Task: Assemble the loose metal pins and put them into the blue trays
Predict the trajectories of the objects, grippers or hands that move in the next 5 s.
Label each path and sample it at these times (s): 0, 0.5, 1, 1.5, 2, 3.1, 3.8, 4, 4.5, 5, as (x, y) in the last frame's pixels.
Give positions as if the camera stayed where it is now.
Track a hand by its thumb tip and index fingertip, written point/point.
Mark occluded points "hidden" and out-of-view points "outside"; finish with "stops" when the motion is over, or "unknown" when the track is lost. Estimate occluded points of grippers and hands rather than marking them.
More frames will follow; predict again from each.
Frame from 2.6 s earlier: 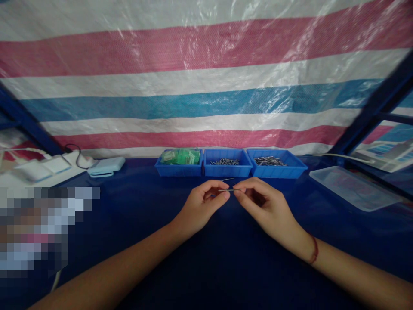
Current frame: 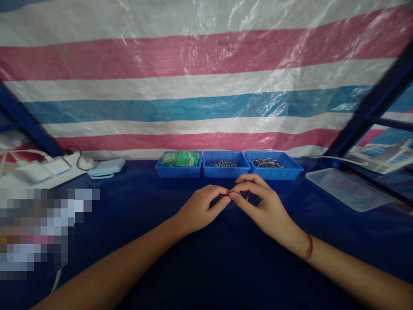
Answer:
metal rivet pin: (229, 194) (227, 184) hidden hidden hidden hidden hidden hidden hidden hidden
metal rivet pin: hidden hidden hidden hidden (227, 196) (230, 196) (233, 178) hidden hidden hidden
metal rivet pin: (237, 191) (237, 191) (237, 191) (237, 191) (237, 191) (237, 191) (237, 191) (237, 191) (232, 192) (228, 193)
left hand: (228, 199)/(231, 199) (226, 196)/(225, 180) (233, 213)/(247, 204) (236, 216)/(236, 217) (223, 193)/(226, 195) (232, 201)/(233, 205) (227, 197)/(224, 187) (231, 202)/(232, 192) (226, 203)/(233, 197) (226, 194)/(225, 196)
right hand: (233, 195)/(231, 194) (238, 188)/(234, 192) (262, 165)/(267, 152) (243, 189)/(240, 192) (230, 200)/(227, 205) (232, 197)/(234, 198) (241, 183)/(239, 187) (267, 159)/(268, 160) (236, 193)/(234, 194) (230, 197)/(225, 195)

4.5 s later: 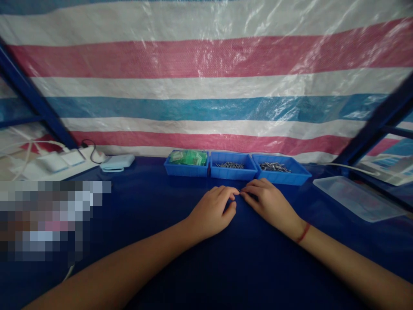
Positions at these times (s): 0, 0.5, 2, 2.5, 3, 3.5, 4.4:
metal rivet pin: (254, 198) (254, 198) (254, 198) (254, 198) (246, 195) (240, 192) (240, 189)
left hand: (233, 203)/(240, 197) (234, 193)/(233, 196) (232, 191)/(233, 193) (238, 203)/(243, 197) (268, 202)/(252, 194) (239, 195)/(239, 199) (242, 195)/(243, 201)
right hand: (243, 194)/(240, 195) (238, 197)/(232, 194) (242, 194)/(242, 193) (277, 162)/(277, 161) (263, 177)/(259, 167) (243, 193)/(239, 187) (243, 191)/(241, 191)

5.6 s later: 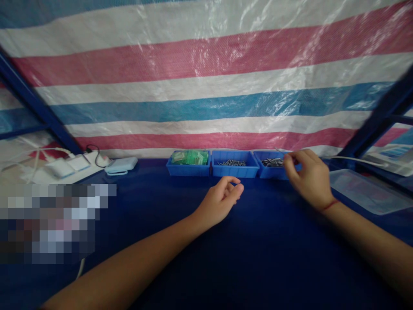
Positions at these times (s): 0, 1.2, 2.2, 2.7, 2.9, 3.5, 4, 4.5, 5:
blue plastic tray: (189, 167) (189, 167) (186, 181) (190, 183) (193, 185) (217, 202) (252, 195) (242, 195) (265, 189)
bunch of green plastic bags: (190, 158) (190, 158) (186, 170) (191, 173) (195, 176) (213, 193) (218, 203) (212, 219) (223, 222)
left hand: (242, 186)/(241, 186) (202, 199)/(205, 195) (189, 179)/(180, 181) (187, 189)/(184, 170) (188, 193)/(185, 175) (207, 216)/(208, 181) (221, 227)/(205, 176) (222, 233)/(221, 196) (215, 220)/(217, 190)
right hand: (285, 159)/(283, 164) (219, 200)/(228, 211) (220, 204)/(228, 212) (223, 203)/(220, 198) (222, 205)/(220, 190) (232, 219)/(228, 173) (257, 198)/(247, 160) (236, 217)/(238, 155) (253, 205)/(246, 151)

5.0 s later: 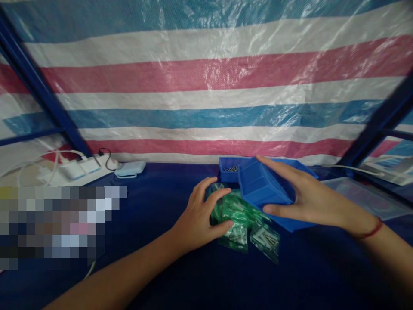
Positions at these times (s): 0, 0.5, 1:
blue plastic tray: (274, 193) (313, 164) (232, 157)
left hand: (228, 222)/(229, 193) (227, 215)/(219, 188) (209, 187)/(209, 182)
right hand: (265, 207)/(258, 157) (307, 177)/(314, 133) unknown

